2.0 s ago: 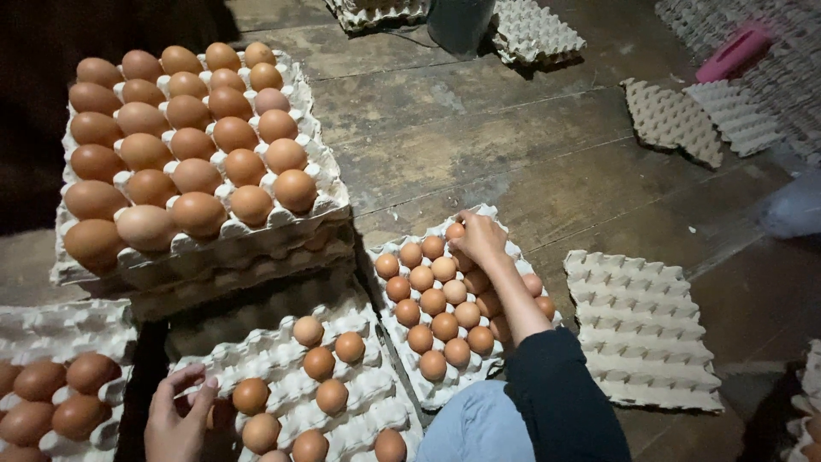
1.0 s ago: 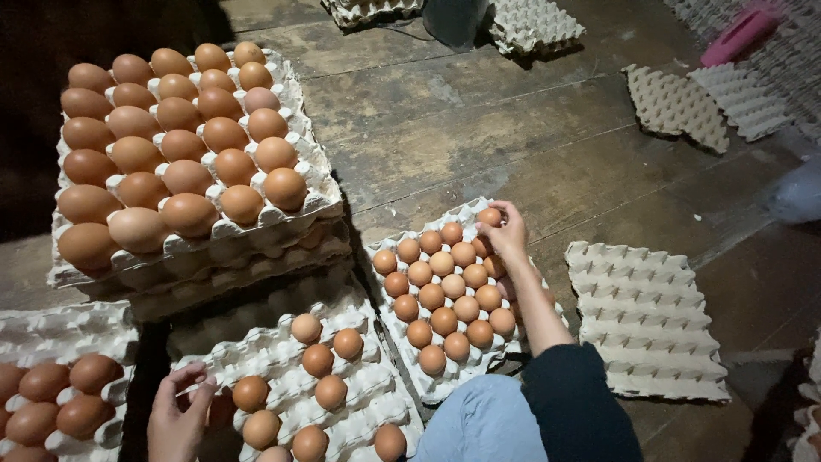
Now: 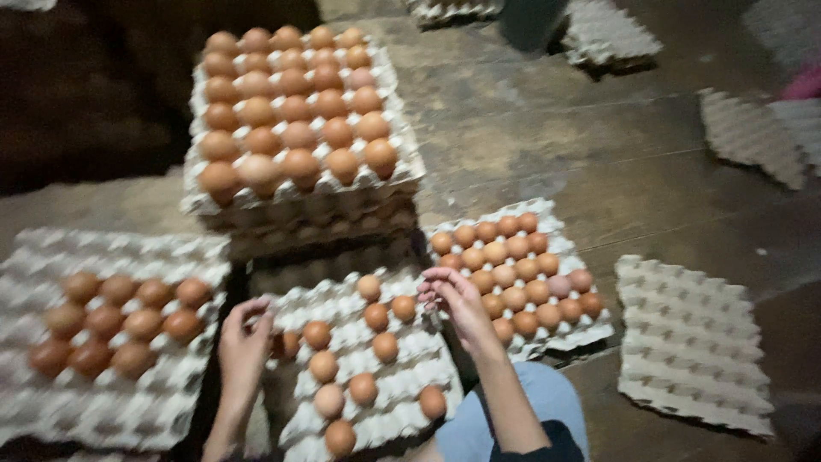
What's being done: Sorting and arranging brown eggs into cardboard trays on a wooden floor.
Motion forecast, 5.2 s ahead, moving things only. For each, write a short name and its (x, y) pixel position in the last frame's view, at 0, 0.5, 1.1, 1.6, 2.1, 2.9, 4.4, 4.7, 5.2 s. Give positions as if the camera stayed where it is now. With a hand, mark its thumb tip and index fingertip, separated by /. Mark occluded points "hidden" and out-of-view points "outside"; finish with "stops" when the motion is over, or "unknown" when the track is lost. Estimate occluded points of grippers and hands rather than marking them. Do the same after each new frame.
brown egg: (287, 343) (287, 343) (275, 344) (256, 322) (261, 322) (226, 332) (262, 337) (281, 336) (346, 357)
brown egg: (317, 335) (317, 335) (317, 335) (317, 335) (317, 335) (351, 335) (351, 351) stops
light brown egg: (323, 366) (323, 366) (323, 366) (323, 366) (323, 366) (323, 366) (389, 351) (402, 347) (395, 362)
brown egg: (404, 308) (404, 308) (418, 298) (397, 306) stops
left hand: (267, 317)/(263, 306) (248, 315)/(245, 301) (264, 355)/(267, 323) (272, 343)/(262, 306) (240, 337)/(269, 292) (224, 303)/(232, 308) (253, 306)/(277, 311) (269, 308)/(300, 312) (337, 345)/(353, 313)
right hand: (439, 282)/(430, 272) (417, 313)/(407, 280) (406, 312)/(404, 288) (395, 322)/(384, 296) (329, 351)/(311, 338) (349, 358)/(332, 324) (386, 372)/(377, 343) (390, 360)/(390, 343) (367, 374)/(360, 328)

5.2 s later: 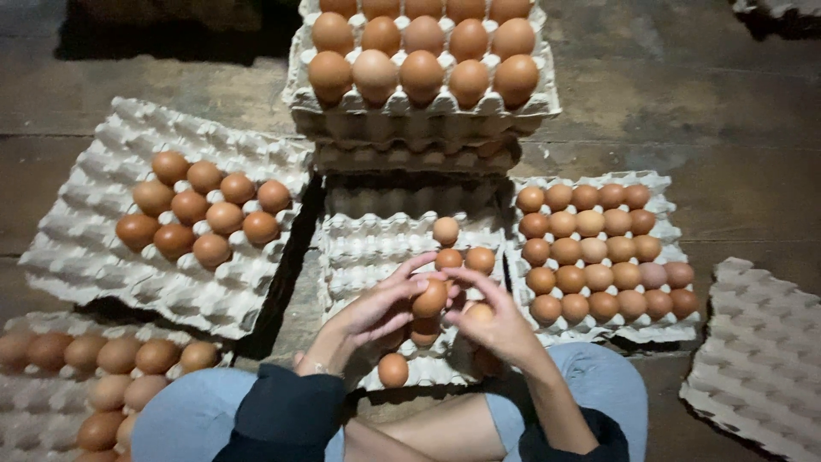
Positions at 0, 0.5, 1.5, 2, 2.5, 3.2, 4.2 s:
brown egg: (430, 298) (587, 253) (674, 245) stops
light brown egg: (478, 316) (616, 278) (720, 243) (669, 217) stops
left hand: (423, 284)/(438, 256) (408, 275)/(424, 257) (374, 240)/(392, 227) (366, 236)/(383, 222) (372, 240)/(380, 226) (359, 246)/(362, 236) (392, 332)/(386, 315)
right hand: (445, 320)/(445, 272) (585, 273)/(599, 244) (728, 233)/(721, 224) (656, 220)/(669, 207) (719, 239)/(722, 223) (494, 305)/(484, 285) (458, 343)/(447, 308)

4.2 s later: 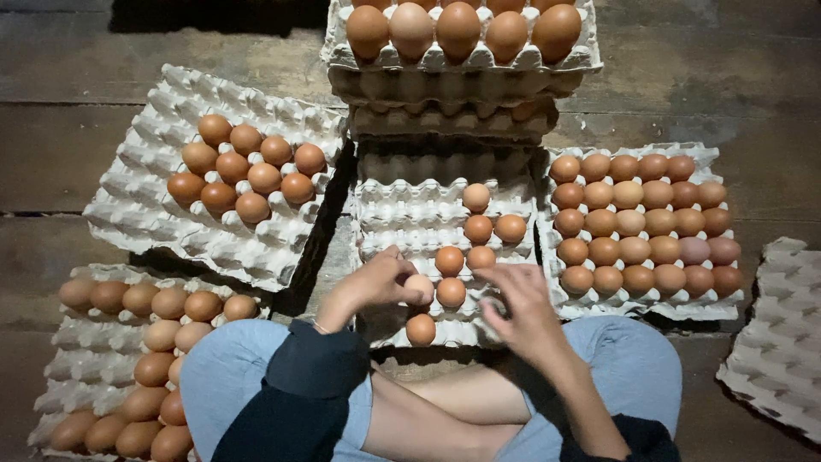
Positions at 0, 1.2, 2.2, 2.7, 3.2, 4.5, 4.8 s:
pale pinkish egg: (418, 289) (417, 260) stops
brown egg: (421, 330) (421, 330) (441, 289) (428, 290) hidden hidden hidden
brown egg: (450, 291) (467, 327) (505, 321) (536, 286) (570, 246) hidden hidden
brown egg: (511, 228) (511, 228) (511, 228) (510, 228) (539, 234) (703, 176) (698, 170)
left hand: (419, 297)/(413, 281) (396, 274)/(390, 270) (452, 301)/(455, 287) (428, 308)/(436, 277) (436, 295)/(436, 272) (392, 238)/(394, 237) (405, 231)/(408, 227)
right hand: (485, 308)/(475, 273) (450, 337)/(436, 309) (500, 280)/(486, 272) (517, 252)/(510, 212) (540, 258)/(527, 217) (708, 197)/(719, 166) (730, 173)/(730, 166)

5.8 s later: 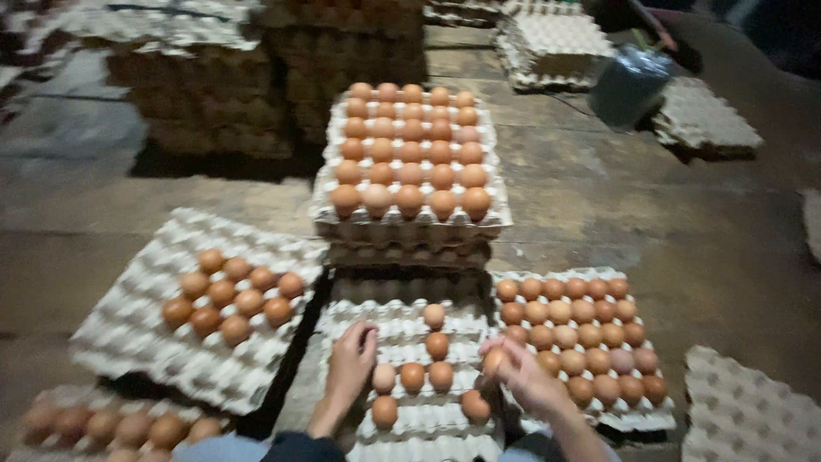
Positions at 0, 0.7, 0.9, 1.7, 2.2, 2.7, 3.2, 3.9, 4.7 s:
empty cardboard egg tray: hidden outside outside outside outside outside (519, 340) (610, 314) (591, 315)
brown egg: (494, 363) (459, 388) (445, 399) (457, 386) stops
left hand: (371, 337)/(376, 331) outside outside outside outside outside (303, 426)/(312, 395) (461, 368)/(459, 353) (551, 345)/(525, 304)
right hand: (496, 364)/(483, 354) (442, 418)/(440, 385) (428, 420)/(418, 389) outside outside outside/(370, 436) (593, 414)/(582, 400) (689, 322)/(683, 304) (645, 317)/(656, 291)

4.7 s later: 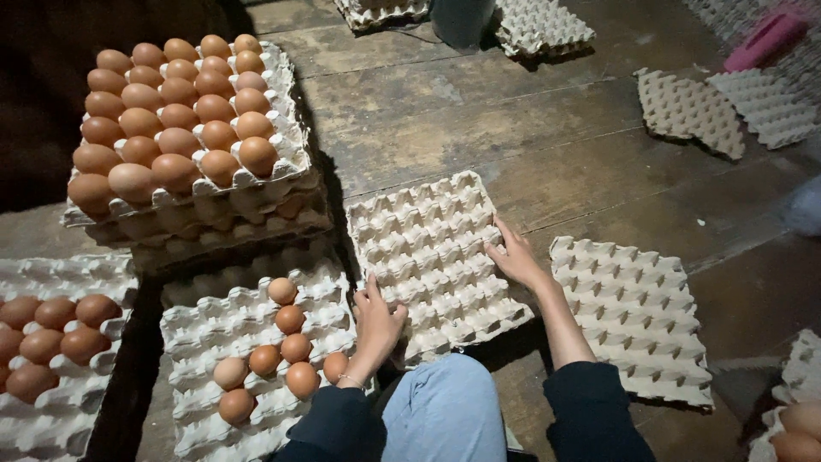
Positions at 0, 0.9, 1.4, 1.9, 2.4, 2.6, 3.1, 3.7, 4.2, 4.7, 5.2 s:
empty cardboard egg tray: (434, 266) (447, 261) (445, 249) stops
brown egg: (303, 379) (303, 379) (303, 379) (303, 379) (303, 379) (303, 379) (303, 379) (303, 379) (303, 379) (300, 357) (272, 366)
brown egg: (296, 348) (296, 348) (296, 348) (296, 348) (307, 348) (314, 325) (148, 352) (165, 353) (182, 350) (202, 349) (193, 356)
left hand: (402, 308)/(371, 274) (407, 300)/(366, 272) (297, 325)/(297, 306) (149, 365)/(137, 354) (146, 377)/(120, 367) (156, 387)/(123, 365) (107, 365)/(107, 361) (115, 347)/(158, 335) (155, 333)/(185, 344) (168, 343)/(211, 337) (170, 347)/(199, 340)
right hand: (487, 251)/(496, 222) (504, 246)/(505, 221) (417, 259)/(408, 241) (285, 376)/(281, 351) (297, 366)/(306, 336) (316, 323)/(308, 314) (138, 375)/(133, 334) (184, 319)/(183, 318) (310, 386)/(298, 353) (284, 381)/(283, 350) (272, 360)/(255, 340)

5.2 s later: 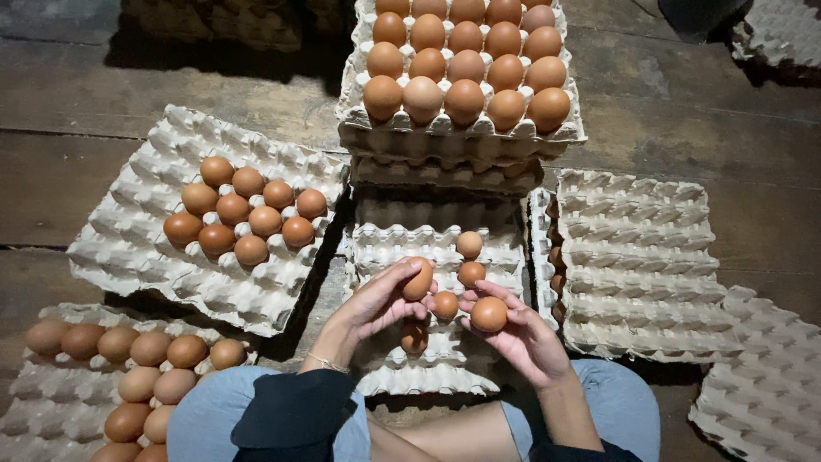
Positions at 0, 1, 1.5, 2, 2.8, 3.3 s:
brown egg: (444, 305) (444, 306) (470, 308) (318, 270) hidden hidden
brown egg: (417, 277) (387, 267) (383, 267) (140, 269) (267, 243) (248, 251)
left hand: (416, 264)/(428, 265) (385, 242)/(395, 251) (378, 239)/(391, 246) (96, 256)/(113, 261) (231, 218)/(262, 204) (145, 242)/(168, 235)
right hand: (509, 312)/(478, 284) (455, 324)/(447, 290) (467, 323)/(452, 291) (314, 294)/(314, 256) (325, 239)/(317, 210) (250, 275)/(238, 236)

